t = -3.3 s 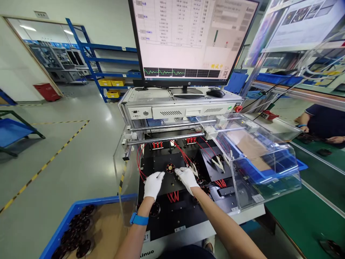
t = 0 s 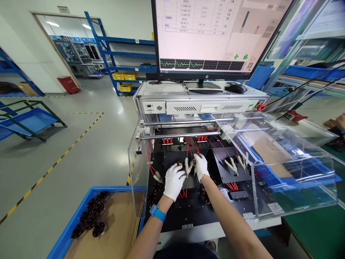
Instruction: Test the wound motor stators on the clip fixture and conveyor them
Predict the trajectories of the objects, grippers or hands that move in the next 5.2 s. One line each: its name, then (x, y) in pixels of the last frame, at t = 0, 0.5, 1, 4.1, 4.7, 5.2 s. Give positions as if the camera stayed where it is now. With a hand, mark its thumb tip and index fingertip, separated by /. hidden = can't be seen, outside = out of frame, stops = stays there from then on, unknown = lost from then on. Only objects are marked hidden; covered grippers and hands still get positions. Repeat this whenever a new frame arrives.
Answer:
wound motor stator: (232, 160) (232, 160) (232, 160) hidden (244, 156) (291, 207)
white test clip with red leads: (157, 177) (156, 178) (160, 179) (166, 171) stops
white test clip with red leads: (232, 166) (232, 166) (232, 166) (225, 158) (220, 178) (216, 179)
white test clip with red leads: (243, 163) (243, 163) (243, 163) (243, 154) (250, 153) (255, 153)
left hand: (184, 175)/(186, 173) (158, 176)/(155, 172) (161, 172)/(159, 169) (236, 155)/(221, 149) (237, 192)/(227, 176) (230, 219)/(228, 202)
right hand: (195, 154)/(195, 153) (194, 155)/(195, 154) (194, 156)/(195, 154) (238, 152)/(242, 142) (237, 156)/(232, 151) (294, 202)/(278, 201)

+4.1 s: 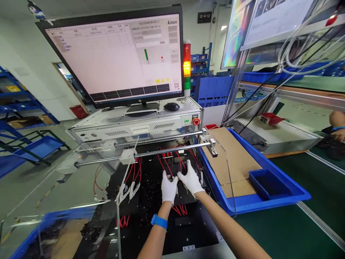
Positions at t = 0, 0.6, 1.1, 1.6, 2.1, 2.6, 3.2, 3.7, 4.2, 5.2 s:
wound motor stator: hidden (179, 178) (224, 241) hidden hidden hidden hidden hidden hidden hidden
wound motor stator: hidden hidden hidden (174, 221) (179, 177) stops
white test clip with red leads: (170, 180) (161, 204) (157, 205) stops
white test clip with red leads: (184, 175) (192, 173) (199, 172) (199, 172) (199, 172) (199, 172) (199, 174) (199, 171) (187, 178) (186, 178)
left hand: (177, 176)/(166, 170) (170, 222)/(164, 202) (159, 258)/(167, 234) (173, 225)/(173, 207) (183, 181)/(178, 167) (173, 190)/(173, 175) (181, 182)/(182, 177) (181, 191)/(183, 190) (183, 189)/(184, 187) (183, 188)/(184, 187)
right hand: (181, 172)/(190, 160) (179, 176)/(181, 170) (228, 237)/(216, 233) outside (188, 210)/(180, 212) (182, 173)/(185, 178) (191, 171)/(192, 175) (198, 170)/(199, 164) (179, 167)/(183, 168) (180, 167)/(183, 167)

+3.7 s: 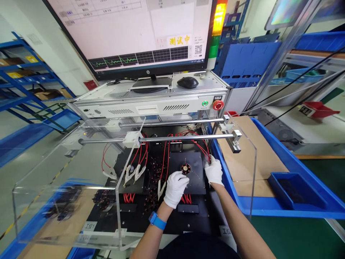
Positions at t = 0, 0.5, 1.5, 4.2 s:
white test clip with red leads: (209, 163) (196, 171) (195, 171) (192, 171)
left hand: (187, 181)/(189, 181) (190, 180)/(191, 178) (190, 179)/(191, 177) (170, 188)/(166, 180)
right hand: (208, 161)/(210, 155) (188, 157)/(192, 158) (189, 157)/(192, 157) (194, 164)/(192, 156)

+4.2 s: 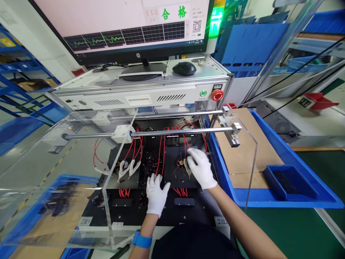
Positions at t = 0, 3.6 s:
left hand: (166, 183)/(162, 175) (50, 227)/(61, 222)
right hand: (191, 159)/(189, 151) (122, 159)/(139, 152)

